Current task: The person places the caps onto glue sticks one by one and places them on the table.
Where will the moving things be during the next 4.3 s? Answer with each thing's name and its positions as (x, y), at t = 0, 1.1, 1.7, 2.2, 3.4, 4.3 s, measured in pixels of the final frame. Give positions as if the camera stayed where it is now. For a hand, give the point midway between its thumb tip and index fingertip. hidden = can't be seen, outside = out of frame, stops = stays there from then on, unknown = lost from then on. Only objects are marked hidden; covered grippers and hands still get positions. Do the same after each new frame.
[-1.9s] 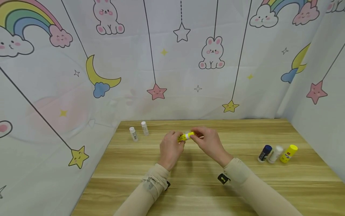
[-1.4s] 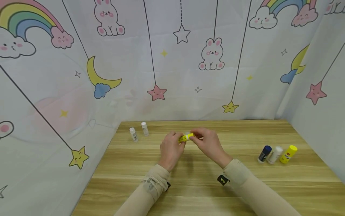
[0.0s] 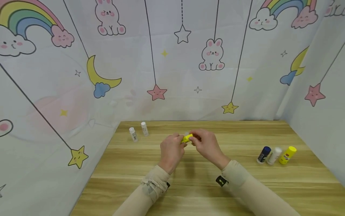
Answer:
yellow glue stick: (184, 140) (193, 146) (205, 151) (214, 152) (235, 156) (247, 156)
yellow glue stick cap: (190, 137) (202, 141) (212, 144) (221, 145) (240, 148) (252, 147)
left hand: (182, 141) (177, 134) (168, 126) (158, 123) (149, 121) (144, 122)
right hand: (185, 136) (196, 140) (206, 144) (214, 144) (233, 147) (244, 148)

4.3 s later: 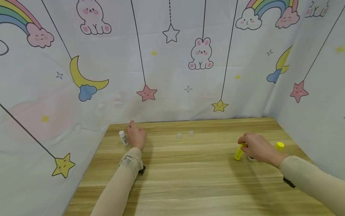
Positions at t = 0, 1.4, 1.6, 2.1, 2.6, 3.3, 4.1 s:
white glue stick: hidden (138, 127) (139, 126) (143, 124) (147, 122) (152, 123) (157, 123)
left hand: (135, 124) (137, 128) (137, 127) (142, 124) (146, 122) (151, 122) (155, 122)
right hand: (236, 146) (231, 136) (227, 135) (213, 130) (200, 125) (190, 123) (186, 128)

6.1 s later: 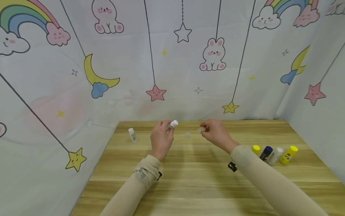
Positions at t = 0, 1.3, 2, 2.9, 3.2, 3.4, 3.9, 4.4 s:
white glue stick: (171, 125) (180, 132) (183, 133) (185, 134) stops
clear glue stick cap: (202, 130) (192, 129) (192, 130) (192, 132) stops
left hand: (170, 125) (178, 131) (181, 133) (182, 134) (184, 135) stops
right hand: (197, 129) (189, 128) (188, 129) stops

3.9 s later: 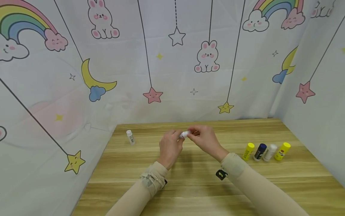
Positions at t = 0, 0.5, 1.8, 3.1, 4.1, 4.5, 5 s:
white glue stick: (182, 136) (182, 135) (202, 146) (231, 150) (240, 148) stops
clear glue stick cap: (187, 133) (187, 133) (209, 141) (235, 146) hidden hidden hidden
left hand: (181, 135) (181, 137) (156, 129) (135, 125) (130, 135) (129, 137) (134, 136)
right hand: (184, 132) (183, 132) (203, 141) (229, 145) (232, 144) (226, 133) (208, 129)

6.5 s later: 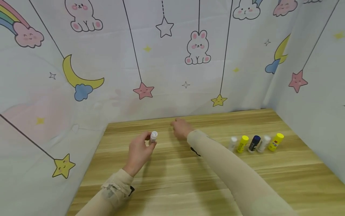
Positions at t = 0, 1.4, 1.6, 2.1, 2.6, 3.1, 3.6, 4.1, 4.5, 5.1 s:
white glue stick: (153, 137) (156, 137) (156, 137) (156, 136) (158, 135) (160, 134) (166, 133) (170, 135) (171, 136) (174, 136)
clear glue stick cap: hidden (180, 129) (181, 129) (186, 130) (193, 133) (193, 133) (191, 131) (190, 128) (189, 128) (186, 131)
left hand: (153, 139) (156, 138) (155, 137) (155, 136) (157, 135) (159, 135) (164, 133) (168, 135) (170, 136) (170, 137)
right hand: (170, 127) (177, 127) (177, 128) (182, 129) (187, 133) (187, 133) (186, 131) (186, 128) (185, 128) (182, 130)

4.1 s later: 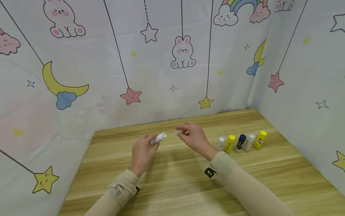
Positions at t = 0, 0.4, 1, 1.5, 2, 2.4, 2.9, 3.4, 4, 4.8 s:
white glue stick: (158, 139) (160, 140) (162, 140) (163, 140) (163, 141) (164, 142) (163, 143) (164, 143) (165, 142) (168, 143)
clear glue stick cap: (178, 131) (177, 131) (174, 134) (172, 136) (172, 136) (172, 136) (170, 138) (170, 140) (170, 139) (175, 138)
left hand: (156, 139) (158, 141) (159, 141) (159, 142) (160, 143) (160, 143) (161, 144) (161, 143) (161, 143) (167, 143)
right hand: (174, 132) (173, 131) (170, 134) (169, 135) (168, 135) (168, 135) (167, 136) (167, 137) (166, 137) (170, 135)

